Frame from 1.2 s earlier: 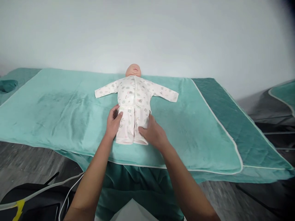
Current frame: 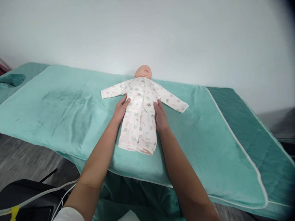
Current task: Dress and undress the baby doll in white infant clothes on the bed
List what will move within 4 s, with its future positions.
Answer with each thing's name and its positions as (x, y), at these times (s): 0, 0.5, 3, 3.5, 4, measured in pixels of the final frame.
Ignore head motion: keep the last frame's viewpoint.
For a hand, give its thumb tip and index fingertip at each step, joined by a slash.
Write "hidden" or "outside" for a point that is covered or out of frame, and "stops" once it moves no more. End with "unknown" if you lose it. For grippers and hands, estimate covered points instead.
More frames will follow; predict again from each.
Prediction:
white baby shirt with small pastel print: (142, 95) (142, 96) (171, 112) stops
white baby shirt with teal print: hidden hidden (126, 126) (140, 130) (192, 128)
white baby pants with teal print: hidden hidden (129, 142) (142, 144) (188, 137)
left hand: (130, 99)/(130, 94) (121, 97)/(120, 94) (128, 132)/(129, 128) (145, 141)/(143, 125) (123, 134)/(123, 129)
right hand: (154, 103)/(153, 97) (184, 105)/(186, 102) (127, 153)/(142, 110) (155, 128)/(158, 112) (192, 135)/(204, 125)

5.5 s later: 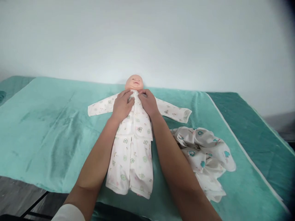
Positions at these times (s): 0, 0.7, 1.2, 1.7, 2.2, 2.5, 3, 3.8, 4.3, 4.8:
white baby shirt with small pastel print: (135, 115) (135, 114) (135, 113) (132, 121) (129, 123) (127, 129) (123, 123) (121, 121) (123, 121) (126, 120)
left hand: (132, 99)/(135, 93) (132, 99)/(136, 93) (132, 99)/(136, 91) (134, 105)/(136, 102) (134, 107)/(137, 104) (135, 117)/(137, 117) (134, 117)/(136, 118) (135, 116)/(135, 118) (137, 117)/(135, 118) (130, 115)/(125, 118)
right hand: (139, 95)/(139, 95) (139, 96)/(139, 96) (140, 92)/(141, 93) (139, 98)/(139, 100) (140, 99)/(141, 101) (137, 108)/(139, 113) (135, 119)/(139, 117) (135, 117)/(138, 116) (136, 115)/(139, 116) (144, 111)/(147, 114)

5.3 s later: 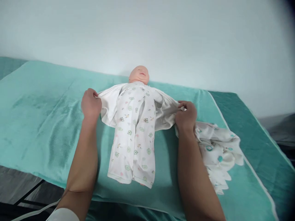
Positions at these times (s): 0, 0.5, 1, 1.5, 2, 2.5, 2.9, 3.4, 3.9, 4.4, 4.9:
baby doll: (136, 109) (136, 109) (136, 109) (136, 109) (136, 110) (146, 110) (142, 112) (140, 113) (140, 112) (135, 112) (128, 106)
white baby shirt with small pastel print: (161, 110) (159, 116) (159, 115) (111, 110) (108, 111) (116, 109) (115, 111) (114, 112) (168, 112) (168, 112) (165, 113)
left hand: (96, 101)/(98, 96) (119, 95)/(122, 89) (111, 97)/(117, 87) (109, 96)/(113, 88) (108, 93)/(109, 90) (102, 94)/(105, 90) (109, 97)/(110, 87) (104, 98)/(106, 89) (151, 92)/(153, 96) (158, 99)/(159, 98) (148, 89)/(153, 87)
right hand: (178, 111)/(178, 107) (154, 99)/(151, 89) (158, 99)/(158, 89) (122, 96)/(121, 91) (114, 96)/(114, 95) (125, 90)/(126, 89) (115, 93)/(114, 91) (158, 100)/(155, 94) (163, 104)/(163, 94) (170, 102)/(170, 93) (177, 101)/(174, 97)

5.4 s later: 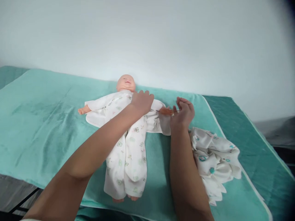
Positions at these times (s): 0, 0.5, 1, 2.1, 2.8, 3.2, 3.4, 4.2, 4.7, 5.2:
white baby pants with small pastel print: (126, 153) (125, 146) (125, 152) (126, 155) (127, 159) (126, 164) (128, 165) (131, 169) outside outside
left hand: (147, 104)/(150, 100) (125, 105)/(121, 98) (128, 109)/(124, 109) (112, 131)/(108, 131) (110, 143)/(107, 142) (114, 162)/(109, 153) (112, 166)/(105, 163) (123, 190)/(121, 174) outside unknown
right hand: (180, 103)/(181, 100) (130, 110)/(134, 100) (137, 110)/(137, 112) (142, 136)/(146, 136) (143, 149)/(146, 151) (136, 167)/(139, 161) (139, 167)/(144, 168) (135, 191)/(145, 185) outside unknown

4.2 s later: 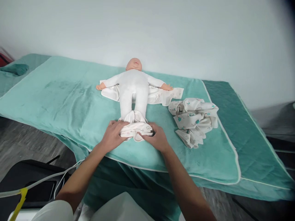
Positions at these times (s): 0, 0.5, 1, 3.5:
baby doll: (134, 88) (134, 88) (134, 88) (91, 74)
white baby pants with small pastel print: (136, 128) (132, 151) (130, 104) (110, 113)
left hand: (130, 135)/(129, 124) (120, 158)/(117, 149) (117, 79)/(104, 82) (79, 77)/(79, 79)
right hand: (139, 134)/(146, 132) (141, 144)/(141, 145) (127, 90)/(136, 90) (101, 60)/(105, 62)

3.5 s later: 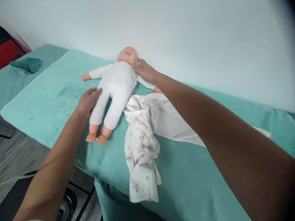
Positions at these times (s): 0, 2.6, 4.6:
white baby shirt with small pastel print: (171, 120) outside hidden
white baby pants with small pastel print: (141, 147) outside hidden
left hand: (102, 90)/(101, 90) outside/(47, 215) outside/(244, 182)
right hand: (135, 64)/(137, 66) (206, 204)/(196, 190) unknown

